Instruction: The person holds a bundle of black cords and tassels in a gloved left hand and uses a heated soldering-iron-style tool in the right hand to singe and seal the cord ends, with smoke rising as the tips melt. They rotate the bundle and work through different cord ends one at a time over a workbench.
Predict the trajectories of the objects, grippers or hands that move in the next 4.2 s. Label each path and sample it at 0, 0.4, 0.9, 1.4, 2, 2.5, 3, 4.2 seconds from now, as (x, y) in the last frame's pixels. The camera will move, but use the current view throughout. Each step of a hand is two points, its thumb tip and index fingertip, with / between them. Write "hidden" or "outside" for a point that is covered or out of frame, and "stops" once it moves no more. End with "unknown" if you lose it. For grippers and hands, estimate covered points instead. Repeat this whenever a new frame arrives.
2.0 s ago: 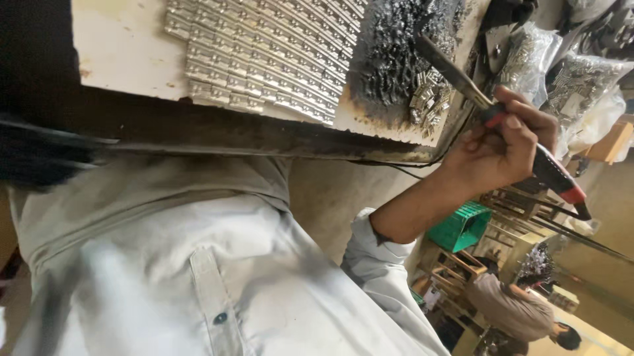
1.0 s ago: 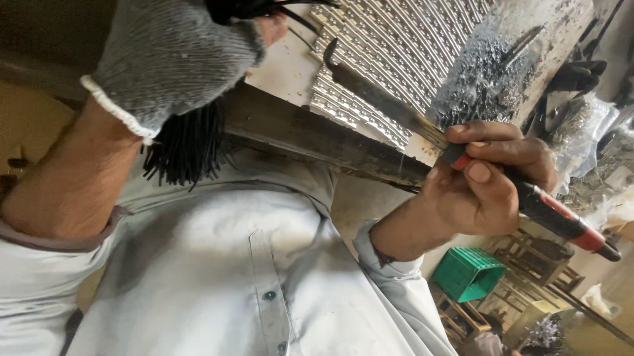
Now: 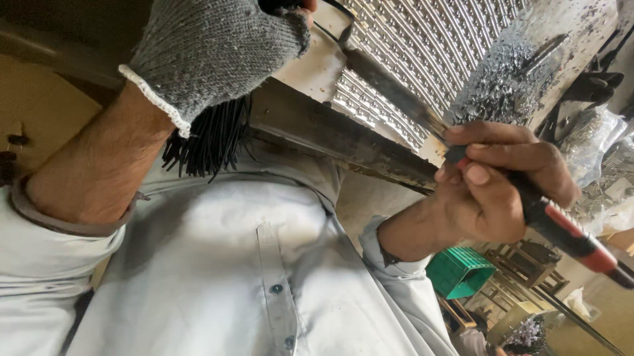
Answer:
red and black soldering iron: (459, 157) (503, 159) (555, 185) (541, 179) (485, 135) (482, 142) (443, 169) (557, 182)
bundle of black cords: (218, 109) (218, 107) (218, 112) (214, 94) (224, 96) (222, 104) (226, 106) (216, 90)
left hand: (294, 26)/(293, 15) (290, 24)/(289, 14) (312, 21)/(302, 8) outside (318, 12)/outside (315, 11)/(283, 8) (310, 11)/(301, 6) outside
right hand: (493, 161)/(484, 166) (547, 187)/(544, 181) (580, 200)/(580, 191) (567, 195)/(565, 188) (523, 151)/(511, 153) (524, 150)/(511, 156) (446, 170)/(449, 173) (580, 193)/(576, 188)

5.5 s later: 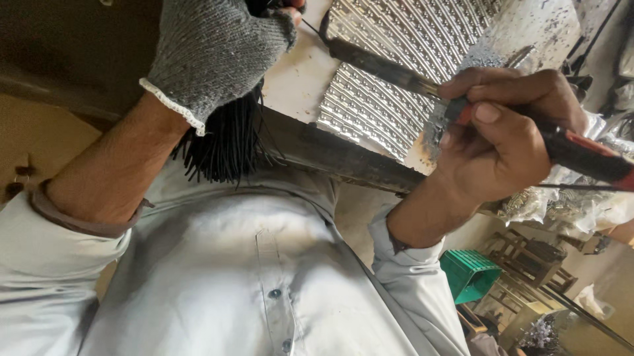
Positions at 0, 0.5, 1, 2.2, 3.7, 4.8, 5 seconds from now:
red and black soldering iron: (460, 110) (553, 192) (536, 184) (472, 141) (531, 182) (382, 197) (411, 183)
bundle of black cords: (226, 117) (229, 119) (217, 127) (227, 114) (229, 123) (227, 129) (226, 128)
left hand: (283, 18)/(280, 19) (255, 22)/(258, 19) (287, 12)/(278, 20) (302, 31)/(293, 22) (303, 40)/(293, 28) (289, 44)/(281, 34) (291, 42)/(286, 35)
right hand: (511, 109)/(505, 109) (580, 206)/(579, 199) (560, 193)/(559, 186) (511, 148)/(503, 149) (556, 191)/(554, 186) (395, 200)/(384, 209) (425, 186)/(421, 196)

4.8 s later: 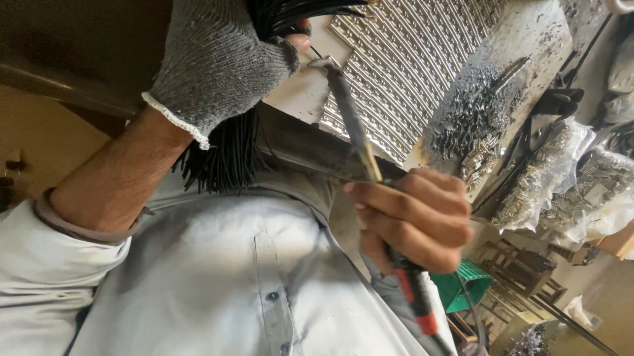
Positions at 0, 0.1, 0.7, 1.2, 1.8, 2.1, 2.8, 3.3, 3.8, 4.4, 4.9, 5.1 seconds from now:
red and black soldering iron: (381, 198) (410, 186) (530, 188) (525, 185) (467, 139) (470, 126) (450, 118) (564, 197) (534, 187) (483, 140) (473, 134) (474, 130)
bundle of black cords: (228, 127) (227, 126) (237, 125) (213, 103) (221, 96) (227, 101) (227, 105) (229, 102) (230, 107) (232, 112) stops
left hand: (293, 45)/(285, 35) (295, 43)/(290, 36) (305, 45)/(295, 39) (268, 7)/(257, 11) outside/(277, 0) outside/(273, 9) outside/(271, 10) outside/(261, 2) unknown
right hand: (395, 201)/(383, 210) (424, 189)/(420, 198) (554, 201)/(553, 195) (550, 196)/(548, 191) (502, 152)/(487, 158) (503, 135)/(496, 141) (478, 125)/(476, 124) (591, 213)/(587, 203) (559, 199)/(558, 188) (515, 156)/(507, 157) (508, 145)/(498, 148) (507, 140)/(498, 142)

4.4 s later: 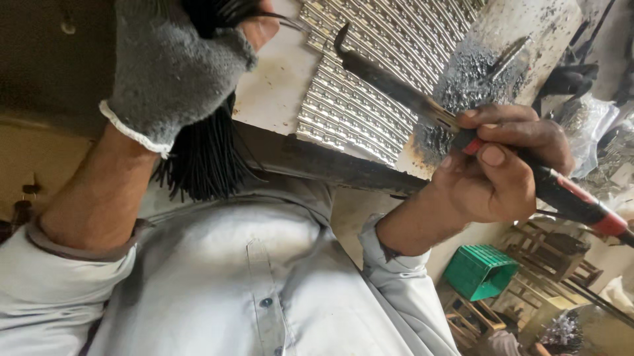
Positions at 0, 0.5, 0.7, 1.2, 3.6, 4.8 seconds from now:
red and black soldering iron: (468, 140) (456, 135) (457, 130) (454, 117) (467, 129) (356, 166)
bundle of black cords: (203, 133) (205, 132) (210, 130) (221, 141) (192, 111) (202, 111)
left hand: (255, 38)/(247, 26) (273, 31)/(271, 24) (278, 35)/(273, 28) (271, 40)/(259, 40) outside/(217, 7) outside/(219, 11)
right hand: (502, 155)/(494, 157) (493, 145)/(482, 149) (491, 140)/(482, 142) (496, 123)/(478, 133) (507, 141)/(499, 141) (348, 157)/(338, 174)

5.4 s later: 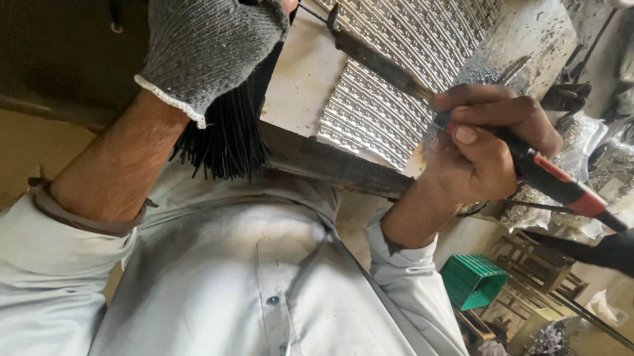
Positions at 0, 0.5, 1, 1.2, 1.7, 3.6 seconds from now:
red and black soldering iron: (450, 120) (566, 194) (530, 186) (527, 188) (471, 143) (538, 190)
bundle of black cords: (228, 114) (225, 111) (226, 142) (235, 128) (236, 119) (179, 107)
left hand: outside/(248, 23) (250, 5)/(235, 24) (291, 28)/(280, 40) (271, 26)/(264, 35) (303, 27)/(287, 23) (220, 3)/outside
right hand: (476, 132)/(468, 130) (593, 208)/(591, 198) (551, 196)/(552, 188) (552, 199)/(550, 191) (503, 156)/(497, 155) (561, 200)/(560, 192)

